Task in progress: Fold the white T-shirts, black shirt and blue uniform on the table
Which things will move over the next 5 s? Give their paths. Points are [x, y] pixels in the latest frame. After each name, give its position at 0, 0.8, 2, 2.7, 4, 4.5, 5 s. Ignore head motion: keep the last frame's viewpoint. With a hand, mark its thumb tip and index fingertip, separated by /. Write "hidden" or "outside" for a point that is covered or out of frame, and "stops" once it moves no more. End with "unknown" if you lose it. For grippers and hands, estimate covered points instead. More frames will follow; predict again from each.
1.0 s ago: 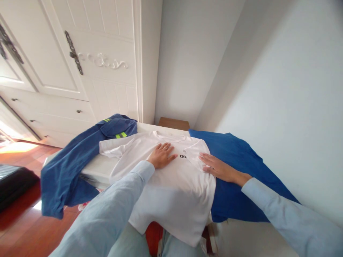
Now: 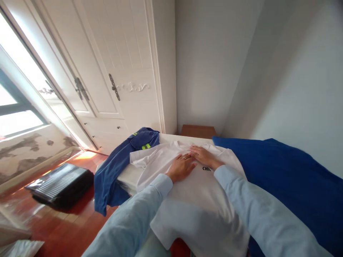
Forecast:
white T-shirt: [194, 191] [187, 185] hidden [191, 189] stops
left hand: [196, 164]/[197, 160] [137, 155]/[134, 155] unknown

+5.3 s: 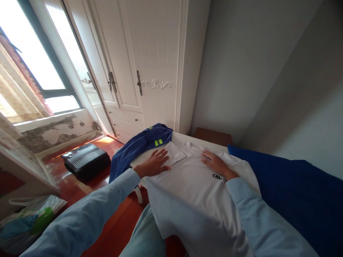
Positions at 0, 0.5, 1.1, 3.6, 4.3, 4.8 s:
white T-shirt: [194, 190] [194, 187] [194, 187] [198, 196] [195, 201] [195, 201]
left hand: [170, 168]/[170, 157] [185, 157]/[185, 148] [186, 159]/[186, 149] unknown
right hand: [201, 159]/[199, 154] [201, 158]/[200, 153] [201, 157]/[202, 150] outside outside outside

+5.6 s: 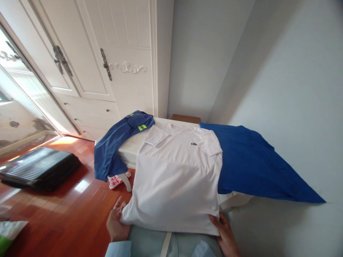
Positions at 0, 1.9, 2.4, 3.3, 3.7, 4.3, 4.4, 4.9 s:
white T-shirt: [178, 173] hidden [175, 158] [180, 144] [180, 145] [180, 142] [181, 143] [180, 146]

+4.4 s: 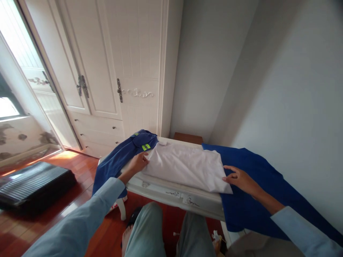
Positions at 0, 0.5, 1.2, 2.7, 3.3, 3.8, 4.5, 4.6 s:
left hand: [148, 161]/[148, 155] [145, 162]/[144, 156] [148, 161]/[148, 153] [166, 156]/[166, 149] [164, 155]/[164, 156] [174, 164]/[172, 174] [188, 204]/[184, 225] [189, 205]/[185, 226]
right hand: [222, 176]/[222, 167] [226, 189]/[225, 174] [225, 180]/[226, 169] [212, 161]/[211, 154] [198, 183]/[196, 172] [215, 210]/[205, 208] [195, 227]/[190, 216] [196, 226]/[191, 216]

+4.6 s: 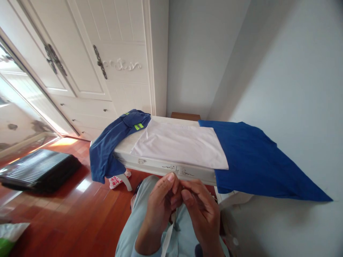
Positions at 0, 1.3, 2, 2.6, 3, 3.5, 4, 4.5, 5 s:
left hand: [175, 174]/[173, 193] [180, 181]/[175, 203] [181, 186]/[176, 207] [178, 184]/[175, 205] [177, 183]/[178, 199] [172, 179]/[172, 199] [176, 186]/[173, 201] [176, 189]/[169, 203] [181, 185]/[181, 200]
right hand: [184, 192]/[179, 184] [184, 189]/[179, 193] [183, 194]/[182, 204] [184, 194]/[182, 191] [179, 197]/[173, 189] [178, 197]/[175, 190] [178, 193]/[179, 189] [176, 195]/[176, 191] [179, 190]/[176, 186]

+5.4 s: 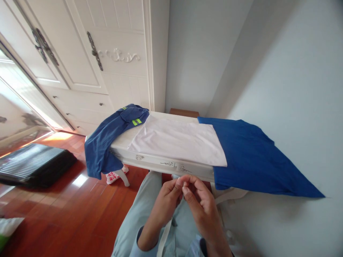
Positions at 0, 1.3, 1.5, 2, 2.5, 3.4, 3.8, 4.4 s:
left hand: [184, 178]/[184, 194] [183, 180]/[182, 193] [185, 181]/[182, 194] [179, 177]/[178, 193] [177, 176]/[176, 198] [180, 178]/[178, 198] [181, 179]/[181, 198] [181, 179]/[181, 197]
right hand: [185, 187]/[180, 179] [188, 183]/[187, 176] [188, 183]/[187, 175] [192, 185]/[191, 176] [192, 189]/[189, 182] [184, 190]/[184, 180] [185, 192]/[183, 184] [183, 192]/[181, 186]

